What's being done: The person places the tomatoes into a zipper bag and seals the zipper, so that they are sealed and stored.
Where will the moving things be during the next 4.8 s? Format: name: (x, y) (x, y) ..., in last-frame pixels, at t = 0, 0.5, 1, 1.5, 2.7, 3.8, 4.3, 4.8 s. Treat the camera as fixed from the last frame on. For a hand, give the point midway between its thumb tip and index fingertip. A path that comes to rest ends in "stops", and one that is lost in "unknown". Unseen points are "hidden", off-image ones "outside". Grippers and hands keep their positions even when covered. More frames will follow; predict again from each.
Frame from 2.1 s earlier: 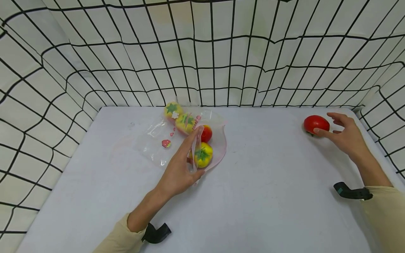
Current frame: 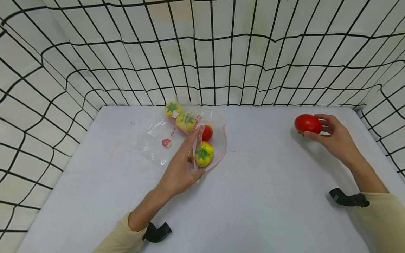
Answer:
red tomato: (308, 124) (302, 125) (296, 128) (292, 128) (276, 135) (256, 144) (248, 147) (239, 150)
right hand: (302, 124) (296, 125) (292, 128) (289, 129) (272, 138) (252, 146) (245, 148) (236, 152)

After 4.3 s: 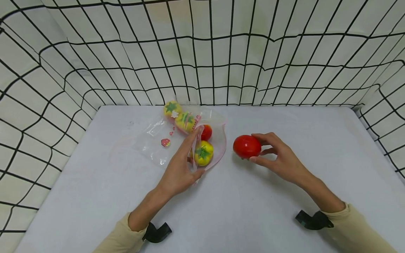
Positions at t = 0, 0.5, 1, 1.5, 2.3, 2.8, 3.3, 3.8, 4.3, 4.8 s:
red tomato: (247, 146) (238, 150) (228, 151) (222, 151) (215, 152) (213, 152) (212, 153) (208, 152) (205, 153) (205, 151)
right hand: (244, 148) (235, 151) (225, 152) (219, 152) (211, 154) (208, 153) (204, 154) (203, 155) (203, 154) (219, 140)

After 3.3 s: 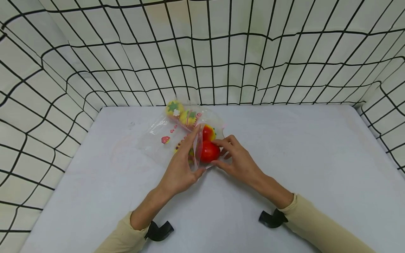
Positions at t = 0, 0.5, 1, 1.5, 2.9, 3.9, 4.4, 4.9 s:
clear plastic zipper bag: (183, 136) (182, 135) (182, 136) (183, 136) (188, 139) (197, 137) (200, 136) (205, 136)
left hand: (197, 149) (197, 149) (197, 150) (197, 153) (191, 169) (184, 163) (182, 159) (186, 157)
right hand: (204, 153) (203, 154) (203, 154) (218, 139) (226, 131) (241, 133) (246, 135) (253, 137)

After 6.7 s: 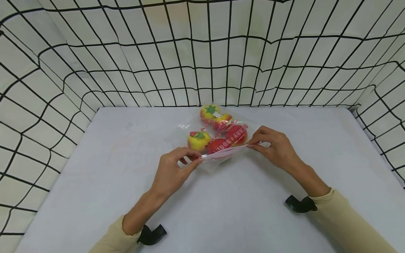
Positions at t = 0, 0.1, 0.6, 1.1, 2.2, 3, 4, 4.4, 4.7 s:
right hand: (241, 148) (241, 148) (232, 149) (213, 152) (199, 158) (205, 158) (210, 158) (213, 158) (216, 158)

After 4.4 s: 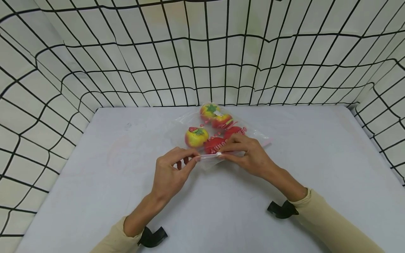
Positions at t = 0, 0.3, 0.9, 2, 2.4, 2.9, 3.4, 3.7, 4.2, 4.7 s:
right hand: (212, 157) (214, 157) (217, 156) (217, 157) (219, 156) (221, 155) (223, 155) (225, 154) (227, 153) (229, 153)

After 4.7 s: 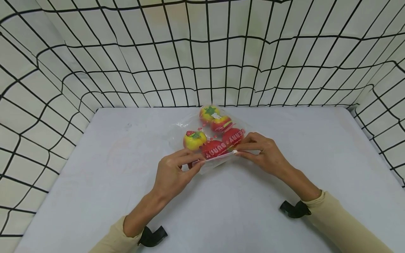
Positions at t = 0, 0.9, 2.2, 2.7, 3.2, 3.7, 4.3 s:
right hand: (229, 154) (232, 153) (238, 151) (240, 151) (241, 150) (244, 148) (247, 147)

